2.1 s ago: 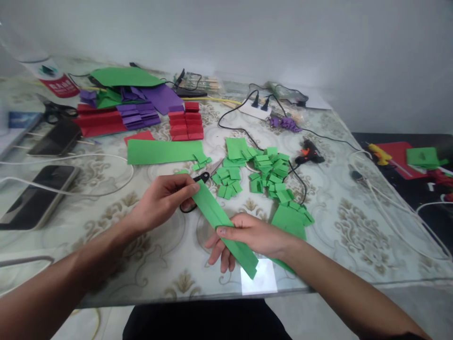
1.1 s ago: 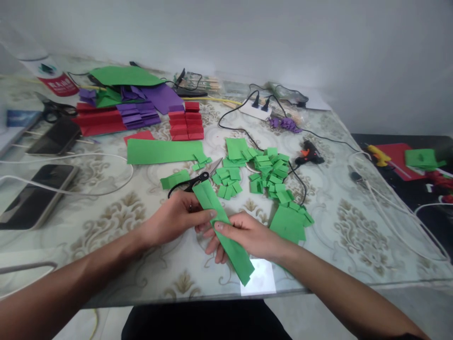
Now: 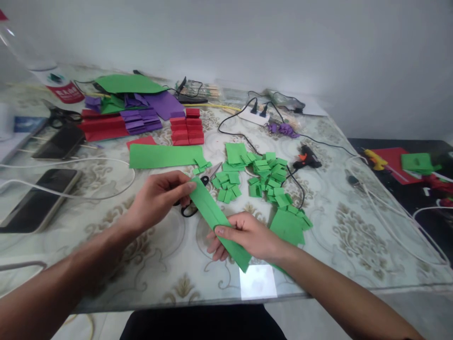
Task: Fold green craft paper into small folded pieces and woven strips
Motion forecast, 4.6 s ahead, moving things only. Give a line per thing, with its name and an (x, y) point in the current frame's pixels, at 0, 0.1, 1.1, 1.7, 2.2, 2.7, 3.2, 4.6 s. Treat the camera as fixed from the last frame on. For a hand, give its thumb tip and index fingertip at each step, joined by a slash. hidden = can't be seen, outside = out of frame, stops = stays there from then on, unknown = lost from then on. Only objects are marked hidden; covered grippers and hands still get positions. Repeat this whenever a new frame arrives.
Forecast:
long narrow green paper strip: (220, 222) (215, 217) (190, 264) (202, 264) (197, 252) (194, 259) (185, 251) (213, 202)
left hand: (196, 185)/(189, 197) (191, 179)/(185, 191) (195, 200)/(192, 207) (221, 216)/(222, 217) (218, 209)/(212, 225) (219, 211)/(214, 229) (223, 212)/(218, 232) (200, 213)/(193, 224)
right hand: (213, 229)/(210, 242) (213, 229)/(212, 242) (225, 244)/(209, 226) (217, 224)/(216, 207) (222, 211)/(225, 209) (221, 213)/(224, 212) (216, 226)/(225, 218) (235, 199)/(237, 197)

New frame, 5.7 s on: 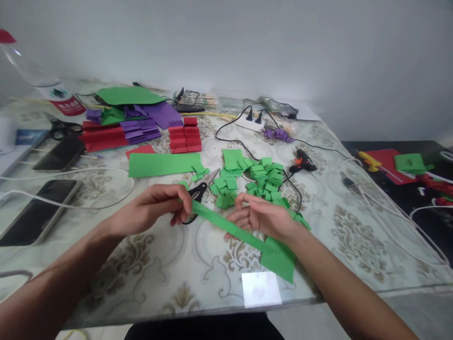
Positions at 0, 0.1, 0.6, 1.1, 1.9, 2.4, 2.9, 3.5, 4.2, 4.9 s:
long narrow green paper strip: (230, 228) (235, 240) (229, 228) (230, 231) (237, 246) (235, 247) (228, 236) (232, 243) (232, 240) (235, 253)
left hand: (192, 202)/(188, 216) (198, 212)/(194, 228) (202, 220)/(212, 200) (206, 208)/(208, 210) (211, 209)/(210, 217) (207, 205)/(203, 218) (210, 212)/(205, 219) (215, 222)/(208, 230) (212, 217)/(205, 227) (211, 212)/(203, 228)
right hand: (246, 202)/(240, 209) (232, 214)/(221, 225) (218, 234)/(213, 237) (213, 238)/(211, 236) (219, 227)/(218, 246) (216, 237)/(216, 247) (217, 235)/(211, 248) (211, 254)/(205, 254) (213, 239)/(208, 255) (211, 239)/(235, 247)

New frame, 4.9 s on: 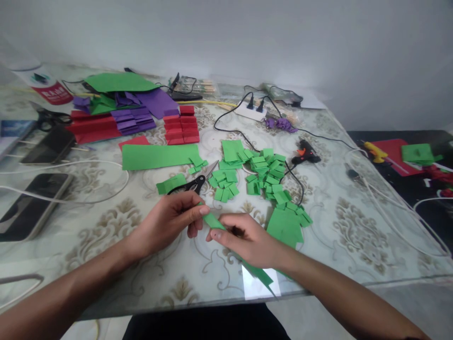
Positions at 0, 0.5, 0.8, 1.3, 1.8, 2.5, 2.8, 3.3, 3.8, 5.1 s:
long narrow green paper strip: (234, 247) (218, 259) (182, 269) (187, 274) (188, 272) (191, 270) (193, 273) (196, 274) (194, 273) (206, 278)
left hand: (209, 206)/(201, 222) (213, 210)/(204, 225) (210, 216)/(201, 231) (217, 229)/(207, 238) (215, 222)/(209, 235) (215, 220)/(208, 235) (216, 220)/(210, 236) (214, 220)/(205, 238) (214, 221)/(204, 238) (214, 216)/(209, 227)
right hand: (209, 234)/(234, 242) (202, 253)/(213, 245) (217, 218)/(218, 222) (215, 216)/(221, 220) (217, 214)/(220, 216) (218, 216)/(220, 211) (218, 216)/(220, 212) (215, 222)/(220, 214) (224, 206)/(219, 203) (208, 226)/(218, 235)

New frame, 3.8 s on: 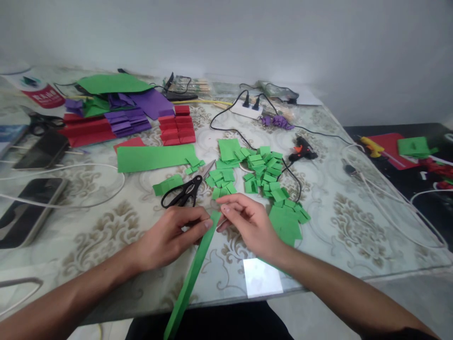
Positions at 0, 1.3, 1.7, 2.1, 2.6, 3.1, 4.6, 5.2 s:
long narrow green paper strip: (192, 274) (203, 278) (231, 271) (238, 244) (236, 241) (218, 230) (208, 226) (206, 222)
left hand: (211, 221)/(201, 239) (211, 216)/(206, 227) (204, 209)/(198, 224) (201, 208)/(195, 222) (204, 208)/(202, 219) (207, 216)/(205, 225) (207, 223)/(199, 245) (207, 220)/(199, 240)
right hand: (220, 206)/(216, 203) (205, 226)/(216, 235) (208, 224)/(214, 225) (212, 222)/(213, 235) (210, 222)/(210, 236) (209, 225)/(209, 237) (212, 228)/(214, 219) (216, 218)/(222, 210)

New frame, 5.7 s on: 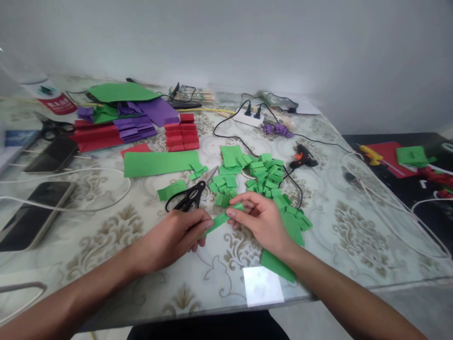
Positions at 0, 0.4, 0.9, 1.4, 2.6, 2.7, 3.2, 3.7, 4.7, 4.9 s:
long narrow green paper strip: (207, 230) (190, 251) (189, 271) (180, 275) (178, 272) (178, 271) (179, 277) (184, 258) (213, 227) (216, 227)
left hand: (210, 223)/(205, 239) (215, 228)/(207, 242) (216, 226)/(211, 238) (213, 222)/(209, 237) (214, 225)/(210, 240) (214, 225)/(210, 238) (214, 225)/(209, 239) (217, 221)/(215, 231) (216, 226)/(211, 237) (215, 227)/(212, 238)
right hand: (225, 213)/(230, 204) (218, 223)/(223, 212) (217, 224)/(224, 219) (214, 233)/(216, 222) (216, 236)/(220, 230) (213, 238)/(220, 227) (213, 236)/(217, 237) (220, 221)/(224, 223) (220, 218)/(224, 218) (216, 227)/(221, 224)

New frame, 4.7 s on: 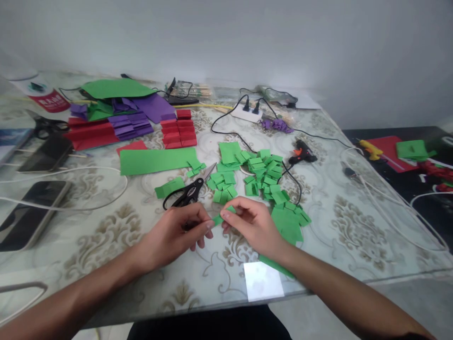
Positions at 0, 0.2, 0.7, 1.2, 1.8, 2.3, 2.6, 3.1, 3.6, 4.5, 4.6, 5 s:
long narrow green paper strip: (211, 224) (214, 224) (215, 225) (215, 223) (215, 219) (217, 218) (219, 218) (217, 214) (217, 215) (233, 197) (232, 198) (212, 226)
left hand: (213, 223)/(209, 234) (213, 224)/(210, 235) (214, 229)/(211, 237) (213, 228)/(211, 235) (209, 220)/(205, 228) (209, 219)/(206, 227) (209, 221)/(208, 228) (207, 217)/(204, 225) (208, 218)/(207, 226) (200, 209)/(198, 217) (201, 209)/(200, 216) (212, 221)/(209, 229)
right hand: (218, 215)/(222, 215) (213, 224)/(219, 221) (213, 226)/(217, 225) (212, 229)/(218, 221) (221, 213)/(225, 210) (219, 212)/(222, 213) (215, 219)/(220, 219) (231, 199)/(233, 200) (223, 204)/(226, 208) (239, 188)/(239, 191) (236, 190)/(236, 194) (207, 223)/(211, 224)

